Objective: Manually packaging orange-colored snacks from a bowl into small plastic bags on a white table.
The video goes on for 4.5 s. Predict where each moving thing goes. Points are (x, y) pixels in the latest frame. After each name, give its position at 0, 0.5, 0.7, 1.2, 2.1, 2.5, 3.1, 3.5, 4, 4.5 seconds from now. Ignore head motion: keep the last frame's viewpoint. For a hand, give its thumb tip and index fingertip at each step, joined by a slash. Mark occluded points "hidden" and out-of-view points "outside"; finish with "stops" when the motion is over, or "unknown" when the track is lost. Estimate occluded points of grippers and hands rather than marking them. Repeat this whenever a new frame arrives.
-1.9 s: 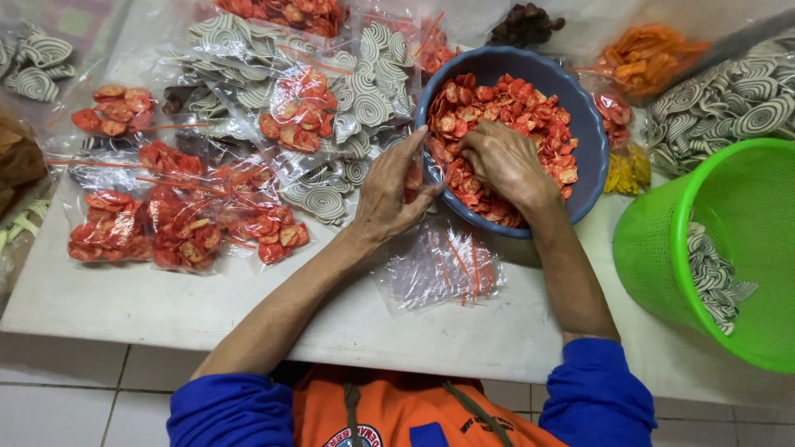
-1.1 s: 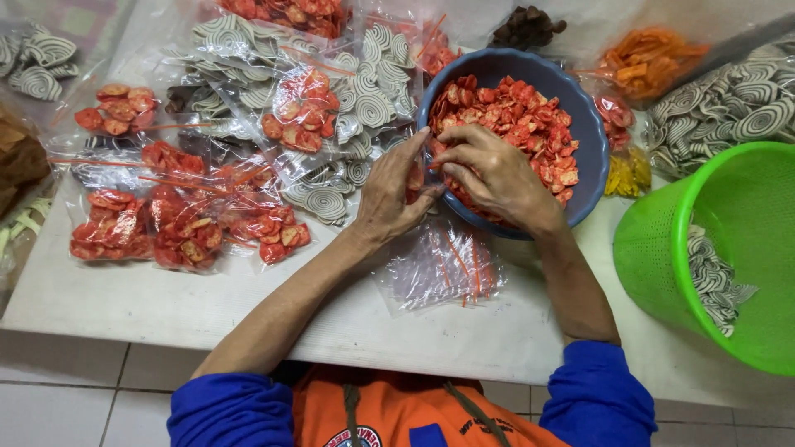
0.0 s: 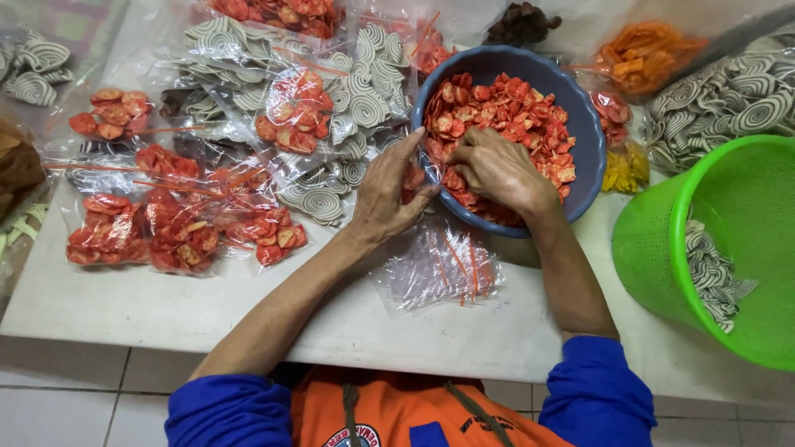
right hand: (459, 170)/(458, 171) (459, 174)/(458, 165) (455, 170)/(459, 163) (462, 146)/(460, 142) (433, 164)/(424, 157) (428, 164)/(420, 160) (424, 165)/(420, 161) (426, 167)/(420, 164) (449, 148)/(446, 145) (461, 161)/(448, 145)

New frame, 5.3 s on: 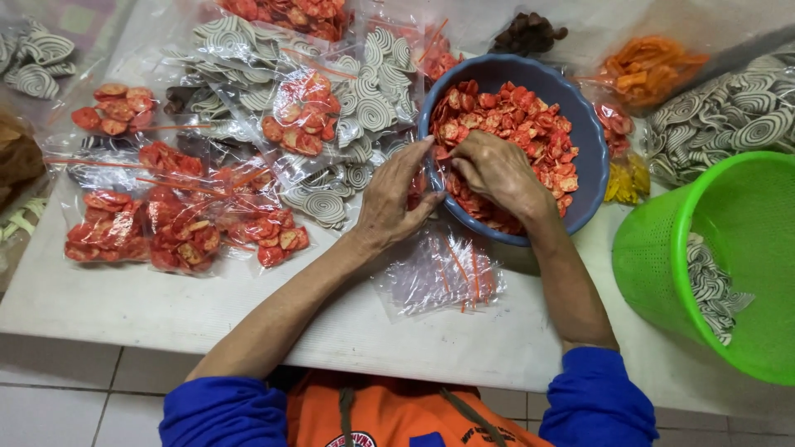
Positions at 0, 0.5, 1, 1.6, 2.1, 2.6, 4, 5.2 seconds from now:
right hand: (458, 165)/(459, 161) (466, 146)/(464, 140) (467, 139)/(464, 135) (469, 157)/(468, 152) (452, 169)/(453, 170) (443, 173)/(447, 176) (456, 178)/(453, 162) (461, 179)/(457, 176)

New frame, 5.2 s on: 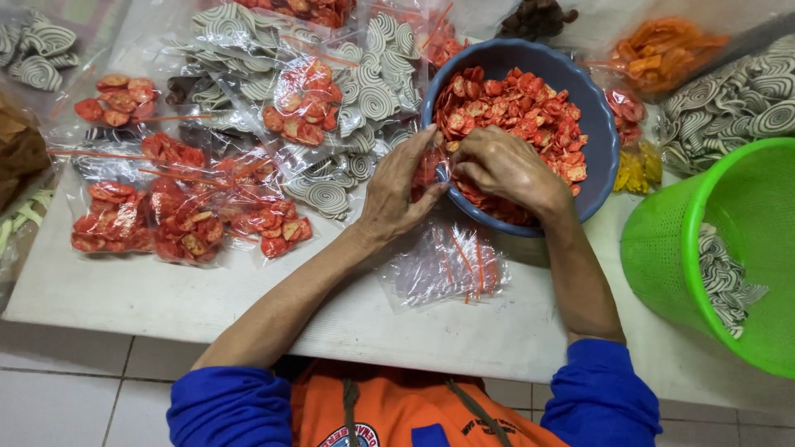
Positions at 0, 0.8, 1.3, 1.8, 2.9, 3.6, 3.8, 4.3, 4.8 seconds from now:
small clear zip bag of orange snacks: (429, 169) (427, 169) (427, 169) (425, 169) (413, 167) (404, 184) (400, 190) (400, 188) (403, 180)
left hand: (448, 184)/(433, 129) (450, 183)/(430, 127) (449, 184)/(431, 126) (449, 183)/(431, 128) (438, 178)/(414, 106) (424, 183)/(416, 102) (419, 185)/(421, 166) (418, 169)/(415, 156) (421, 161)/(417, 146)
right hand: (465, 168)/(461, 165) (451, 154)/(444, 150) (446, 154)/(440, 154) (446, 153)/(439, 155) (428, 158)/(424, 159) (425, 157)/(424, 164) (424, 156)/(422, 166) (421, 156)/(419, 158) (423, 152)/(424, 149)

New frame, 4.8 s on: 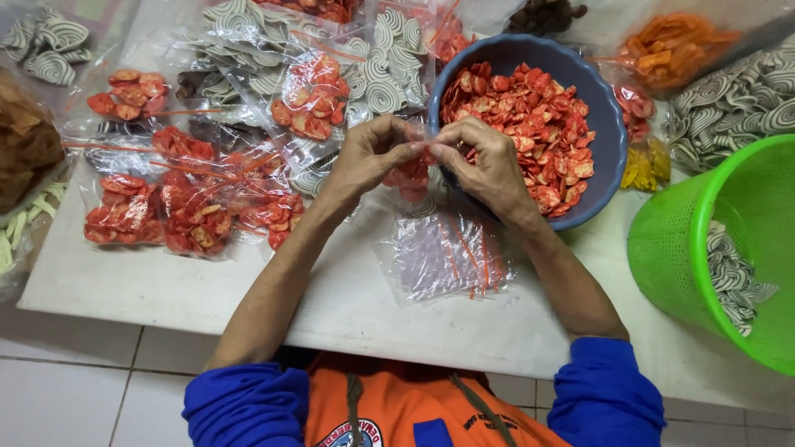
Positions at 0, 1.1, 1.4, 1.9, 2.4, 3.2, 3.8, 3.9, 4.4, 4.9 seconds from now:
left hand: (429, 155)/(425, 140) (437, 146)/(430, 136) (428, 144)/(425, 141) (425, 138)/(423, 131) (421, 137)/(417, 129) (415, 133)/(417, 123) (421, 137)/(424, 132) stops

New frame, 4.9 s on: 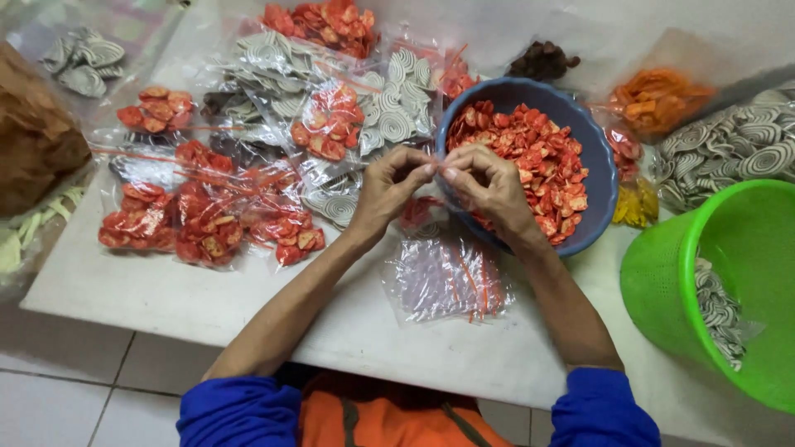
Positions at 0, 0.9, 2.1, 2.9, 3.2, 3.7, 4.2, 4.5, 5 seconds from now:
left hand: (430, 166)/(432, 162) (408, 148)/(412, 148) (424, 159)/(427, 160) (436, 170)/(437, 159) (434, 174)/(436, 164) (433, 169)/(438, 163) (436, 169)/(436, 169) (444, 182)/(441, 175) (450, 202)/(452, 199)

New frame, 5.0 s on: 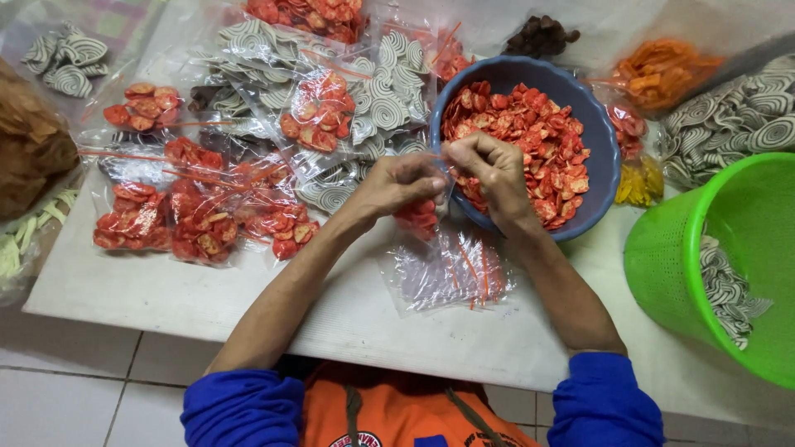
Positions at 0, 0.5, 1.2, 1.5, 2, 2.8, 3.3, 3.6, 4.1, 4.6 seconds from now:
small clear zip bag of orange snacks: (419, 202) (414, 194) (416, 189) (418, 192) (416, 195) (418, 198) (418, 198) (414, 187) (414, 160) (238, 129)
left hand: (447, 188)/(450, 184) (440, 161)/(447, 164) (428, 152)/(428, 146) (434, 156)/(432, 146) (429, 152)/(431, 149) (430, 154)/(429, 152) (428, 153)/(428, 153) (413, 141)/(416, 144) (412, 138)/(416, 139) (210, 93)/(171, 54)
right hand: (451, 145)/(446, 155) (444, 156)/(445, 156) (439, 159)/(440, 160) (436, 160)/(438, 161) (435, 159)/(436, 160) (436, 158)/(437, 160) (434, 159)/(435, 162) (436, 158)/(436, 159) (452, 138)/(446, 137) (445, 144)/(443, 138)

